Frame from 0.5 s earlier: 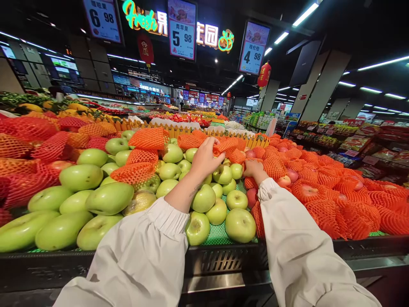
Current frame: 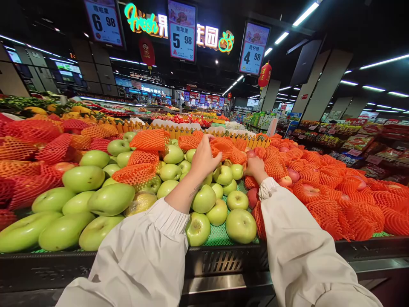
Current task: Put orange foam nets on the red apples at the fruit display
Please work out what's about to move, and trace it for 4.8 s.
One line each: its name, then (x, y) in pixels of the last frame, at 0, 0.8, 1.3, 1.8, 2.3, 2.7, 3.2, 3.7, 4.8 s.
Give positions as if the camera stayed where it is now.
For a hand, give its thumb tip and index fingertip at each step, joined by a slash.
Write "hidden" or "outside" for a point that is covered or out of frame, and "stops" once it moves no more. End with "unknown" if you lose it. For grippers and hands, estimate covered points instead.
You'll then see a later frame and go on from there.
red apple: (246, 168) (242, 147) (238, 149) (226, 153) (228, 155) (212, 146) (219, 148) (220, 147) (213, 146)
orange foam net: (222, 147) (218, 151) (209, 138) (233, 143) (239, 144) (239, 171) (230, 172) (234, 159) (231, 156)
left hand: (219, 153)/(215, 142) (213, 158)/(210, 155) (205, 145)/(212, 142) (235, 165)/(224, 145) (235, 168)/(228, 144) (225, 148)/(209, 139) (229, 145)/(225, 142) (228, 147)/(224, 143) (229, 147)/(217, 140)
right hand: (244, 173)/(248, 164) (234, 152)/(248, 141) (230, 159)/(242, 143) (226, 168)/(228, 143) (245, 143)/(249, 146) (243, 154)/(237, 154) (228, 159)/(235, 155) (242, 148)/(236, 146) (235, 158)/(226, 151)

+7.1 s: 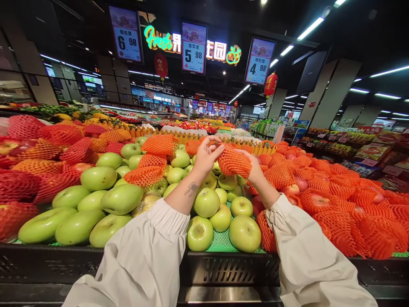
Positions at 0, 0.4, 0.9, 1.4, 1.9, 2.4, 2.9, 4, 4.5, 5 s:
red apple: (238, 160) (240, 159) (237, 161) (233, 162) (230, 152) (228, 155) (230, 159) (236, 159) stops
orange foam net: (235, 162) (240, 160) (239, 162) (236, 162) (234, 152) (232, 156) (231, 160) (236, 159) (236, 164) (233, 161)
left hand: (231, 146)/(220, 143) (232, 148)/(229, 148) (232, 148)/(232, 156) (228, 143)/(230, 156) (224, 142)/(226, 149) (226, 143)/(221, 148) (230, 148)/(217, 151) (228, 139)/(220, 155) (232, 147)/(232, 153) (215, 139)/(215, 144)
right hand: (233, 159)/(233, 152) (238, 155)/(237, 148) (240, 157)/(237, 156) (240, 159)/(248, 157) (239, 154)/(248, 148) (245, 163)/(252, 167) (233, 169)/(229, 154) (233, 166)/(242, 156) (230, 171)/(240, 159) (227, 169)/(238, 158)

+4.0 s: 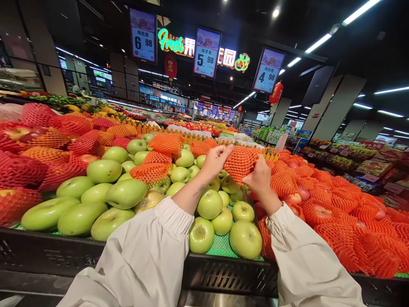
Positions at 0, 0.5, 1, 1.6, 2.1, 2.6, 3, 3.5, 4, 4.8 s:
red apple: (241, 163) (242, 167) (240, 165) (241, 163) (227, 147) (253, 155) (267, 153) (260, 162) hidden hidden
orange foam net: (241, 163) (242, 168) (239, 165) (241, 163) (227, 146) (253, 155) (267, 153) (259, 163) hidden hidden
left hand: (236, 143)/(226, 158) (239, 151)/(238, 156) (222, 141)/(222, 147) (236, 150)/(228, 147) (237, 148)/(232, 147) (238, 153)/(228, 149) (233, 155)/(227, 152) (235, 157)/(227, 155) (235, 157)/(228, 157) (237, 159)/(229, 158)
right hand: (237, 170)/(247, 160) (234, 175)/(246, 163) (232, 172)/(243, 163) (240, 172)/(246, 160) (257, 160)/(256, 151) (245, 161)/(259, 149) (262, 161)/(274, 151) (259, 170)/(259, 164) (250, 168)/(253, 166) (249, 172)/(246, 163)

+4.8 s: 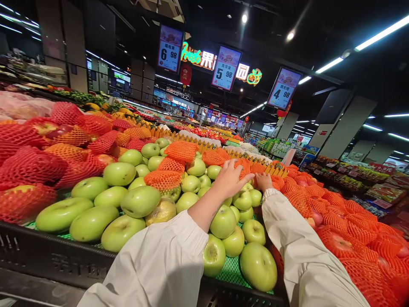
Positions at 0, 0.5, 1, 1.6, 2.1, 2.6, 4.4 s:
yellowish red apple: hidden (262, 166) (267, 148) (242, 173) (238, 167) (245, 164) (245, 173)
orange foam net: hidden hidden (261, 172) (259, 176) (268, 180) (271, 176) (266, 210)
left hand: (253, 175)/(243, 172) (253, 175)/(243, 172) (253, 176)/(244, 157) (255, 175)/(242, 168) (246, 163)/(240, 164) (244, 155)/(244, 158) (254, 167)/(242, 166)
right hand: (257, 187)/(255, 177) (258, 172)/(267, 164) (265, 158)/(274, 139) (253, 183)/(259, 164) (265, 177)/(272, 173) (271, 174)/(271, 176) (265, 194)/(265, 186)

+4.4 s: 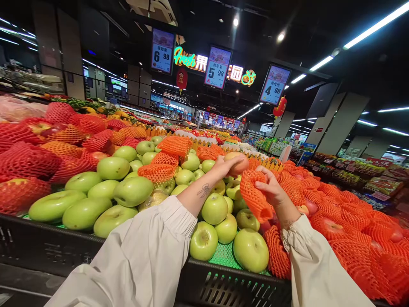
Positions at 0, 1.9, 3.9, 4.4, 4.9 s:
yellowish red apple: (236, 163) (241, 165) (246, 172) (243, 171) (243, 168)
orange foam net: (256, 194) (249, 171) (251, 174) (248, 173) (246, 169)
left hand: (244, 156)/(234, 157) (247, 160)/(246, 164) (254, 163)/(251, 171) (248, 163)/(243, 167) unknown
right hand: (254, 179)/(256, 174) (246, 181)/(252, 162) (252, 171)/(251, 161) (257, 172)/(263, 164) (254, 173)/(260, 171)

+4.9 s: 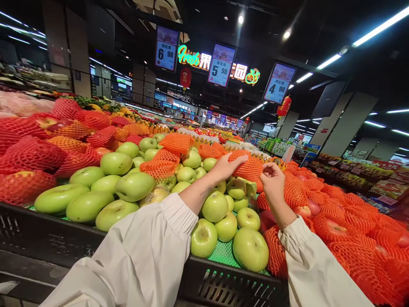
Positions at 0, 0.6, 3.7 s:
right hand: (255, 172)/(261, 170) (245, 175)/(248, 163) unknown

